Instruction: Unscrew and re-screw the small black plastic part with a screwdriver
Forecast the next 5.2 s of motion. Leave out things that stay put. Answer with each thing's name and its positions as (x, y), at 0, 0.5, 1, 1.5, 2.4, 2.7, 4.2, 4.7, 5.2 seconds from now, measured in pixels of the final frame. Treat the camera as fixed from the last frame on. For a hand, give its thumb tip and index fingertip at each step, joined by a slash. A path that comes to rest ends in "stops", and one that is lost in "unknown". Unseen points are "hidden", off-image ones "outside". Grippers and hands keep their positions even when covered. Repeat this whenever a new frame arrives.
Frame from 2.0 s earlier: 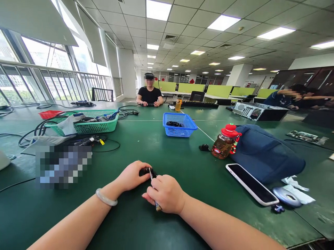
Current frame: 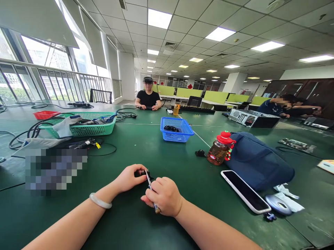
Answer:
screwdriver: (152, 192) (159, 189) (153, 196) (152, 196) (166, 174) (161, 175) (162, 180) stops
small black plastic part: (144, 175) (146, 178) stops
left hand: (146, 177)/(147, 174) (148, 182)/(150, 172) (147, 184)/(149, 177) (147, 183)/(151, 177) (149, 182)/(155, 173) (147, 183)/(155, 177) (146, 179)/(152, 176) (142, 169)/(143, 164) (149, 183)/(153, 170)
right hand: (142, 198)/(152, 194) (151, 192)/(158, 190) (145, 205)/(154, 199) (144, 205)/(152, 199) (160, 173)/(162, 177) (164, 183)/(158, 177) (165, 180)/(159, 182) stops

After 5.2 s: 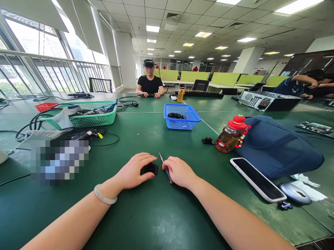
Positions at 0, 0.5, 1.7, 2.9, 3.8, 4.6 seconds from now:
small black plastic part: (150, 168) (151, 167) (148, 166) (104, 151) stops
left hand: (153, 171)/(157, 158) (152, 171)/(158, 161) (148, 168)/(156, 161) (98, 156)/(97, 145) (104, 145)/(105, 140) (101, 149)/(108, 146)

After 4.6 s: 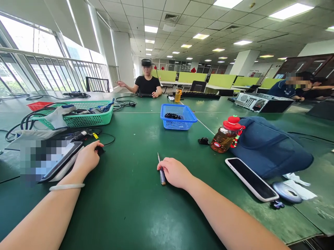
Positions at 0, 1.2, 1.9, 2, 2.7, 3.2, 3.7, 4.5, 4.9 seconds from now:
left hand: (96, 149)/(103, 146) (99, 148)/(105, 143) (102, 148)/(106, 143) (100, 148)/(107, 144) (101, 148)/(108, 143) (102, 148)/(109, 143) (100, 149)/(109, 143) (105, 149)/(109, 144) (106, 149)/(108, 145)

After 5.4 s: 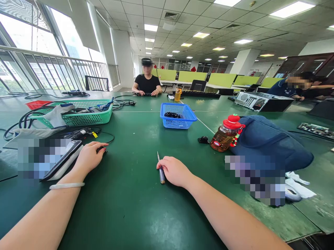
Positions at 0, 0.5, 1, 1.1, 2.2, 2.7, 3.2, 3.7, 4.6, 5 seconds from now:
left hand: (103, 148)/(107, 146) (103, 147)/(105, 145) (100, 148)/(106, 146) (98, 149)/(106, 146) (100, 142)/(99, 139) (103, 145)/(99, 143) (102, 147)/(99, 146) (102, 147)/(100, 144) unknown

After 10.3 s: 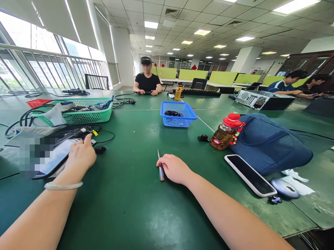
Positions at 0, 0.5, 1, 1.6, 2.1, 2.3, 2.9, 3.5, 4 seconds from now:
screwdriver: (161, 167) (161, 166) (161, 167) (160, 166) (161, 167) (161, 167) (161, 167) (160, 164) (166, 172)
small black plastic part: (100, 149) (104, 147) (103, 151) (101, 148) (100, 147) (99, 145) (100, 149) (139, 162) (146, 164)
left hand: (87, 150)/(89, 136) (98, 150)/(107, 142) (101, 152)/(107, 143) (101, 148)/(104, 143) (103, 146)/(100, 138) (101, 145)/(97, 136) (103, 149)/(98, 139) (140, 165)/(143, 151) (144, 166)/(148, 158)
right hand: (164, 164)/(157, 168) (164, 164)/(157, 167) (164, 164)/(157, 167) (163, 164)/(157, 168) (163, 164)/(157, 167) (164, 164)/(157, 167) (164, 164)/(157, 167) (163, 162)/(162, 162) (158, 170)/(163, 173)

